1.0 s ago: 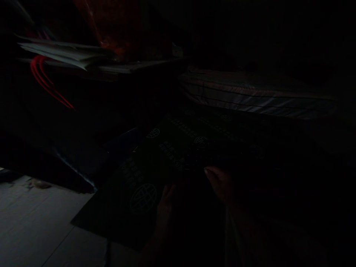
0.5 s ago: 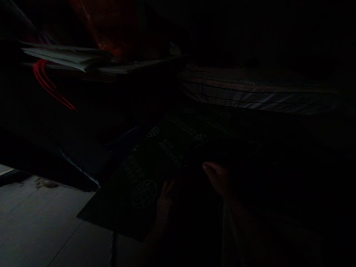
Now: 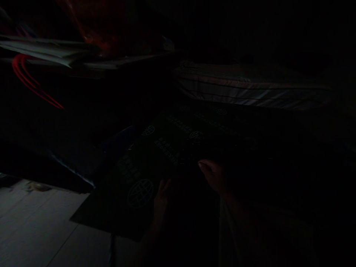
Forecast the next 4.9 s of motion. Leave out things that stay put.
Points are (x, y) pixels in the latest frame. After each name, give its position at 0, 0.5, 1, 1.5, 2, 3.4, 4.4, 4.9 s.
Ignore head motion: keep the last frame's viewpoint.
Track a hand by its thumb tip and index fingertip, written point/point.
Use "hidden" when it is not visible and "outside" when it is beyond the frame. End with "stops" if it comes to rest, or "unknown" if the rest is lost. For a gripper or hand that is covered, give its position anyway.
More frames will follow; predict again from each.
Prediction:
left hand: (182, 191)/(184, 184) (182, 191)/(184, 181) (182, 189)/(184, 180) (182, 189)/(185, 178) (180, 189)/(186, 177) (188, 188)/(186, 177) (182, 192)/(187, 180) (183, 192)/(186, 180)
right hand: (200, 164)/(196, 165) (200, 165)/(196, 166) (199, 166)/(195, 168) (198, 167)/(194, 169) (196, 167)/(192, 167) (195, 169)/(192, 171) (218, 149)/(217, 151) (211, 144)/(208, 146)

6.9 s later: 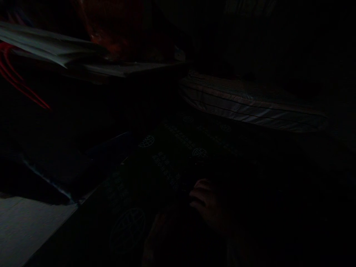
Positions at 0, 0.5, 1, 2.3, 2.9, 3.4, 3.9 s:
black garment: (204, 196) (205, 199) (207, 203) (203, 202) stops
left hand: (186, 230)/(184, 212) (189, 236)/(184, 228) (188, 234)/(187, 224) (193, 238)/(193, 223) stops
right hand: (193, 202)/(190, 205) (193, 228)/(187, 221) (198, 233)/(188, 228) (207, 199)/(205, 198) (204, 196)/(202, 195) (204, 196)/(202, 196) (204, 198)/(203, 199)

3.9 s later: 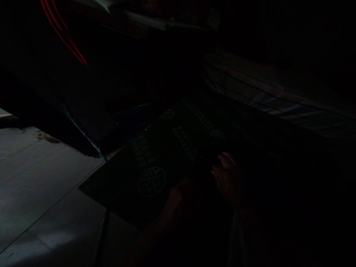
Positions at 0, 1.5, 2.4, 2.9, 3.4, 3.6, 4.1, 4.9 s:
black garment: (214, 174) (214, 174) (215, 175) (216, 177) (218, 177) (219, 177) (222, 177) (223, 173)
left hand: (206, 196)/(205, 188) (206, 196)/(204, 186) (205, 195)/(204, 185) (205, 195)/(204, 185) (206, 195)/(204, 184) (205, 195)/(204, 184) (204, 188)/(208, 177) (215, 181)/(213, 168)
right hand: (215, 171)/(213, 172) (210, 176)/(209, 171) (211, 175)/(211, 169) (218, 173)/(216, 168) (210, 179)/(212, 170) (208, 179)/(212, 169) (226, 170)/(227, 161) (236, 177)/(231, 170)

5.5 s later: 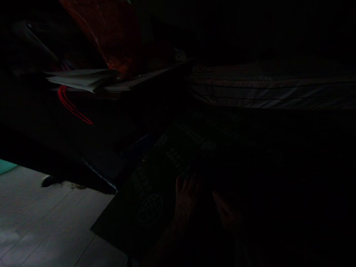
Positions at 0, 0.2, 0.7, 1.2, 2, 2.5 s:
left hand: (202, 189)/(203, 178) (199, 188)/(199, 177) (202, 183)/(200, 173) (201, 179)/(203, 173) (210, 182)/(217, 174) (217, 186)/(224, 179)
right hand: (221, 203)/(211, 194) (219, 204)/(209, 195) (211, 204)/(210, 191) unknown

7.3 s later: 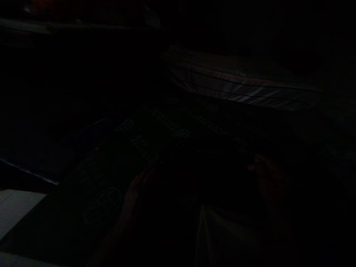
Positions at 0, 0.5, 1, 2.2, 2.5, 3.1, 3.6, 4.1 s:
black garment: (192, 175) (189, 176) (187, 176) (184, 174) (184, 175) (182, 174) (180, 178) (181, 179)
right hand: (257, 161)/(254, 158) (245, 163)/(244, 161) (233, 161)/(231, 160) (192, 138)/(192, 138) (192, 138)/(192, 139) (189, 148)/(188, 148) (189, 176)/(186, 175) (185, 175)/(183, 174)

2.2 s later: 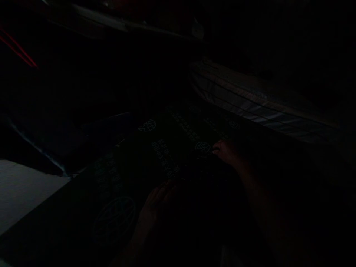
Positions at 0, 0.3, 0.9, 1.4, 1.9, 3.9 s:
left hand: (174, 202)/(180, 186) (173, 202)/(180, 187) (180, 202)/(180, 187) (183, 205)/(181, 186) (183, 204)/(182, 186) unknown
right hand: (214, 152)/(213, 152) (213, 152)/(213, 153) (215, 165)/(213, 164) (214, 199)/(209, 196) (208, 196)/(204, 194) (205, 190)/(203, 191)

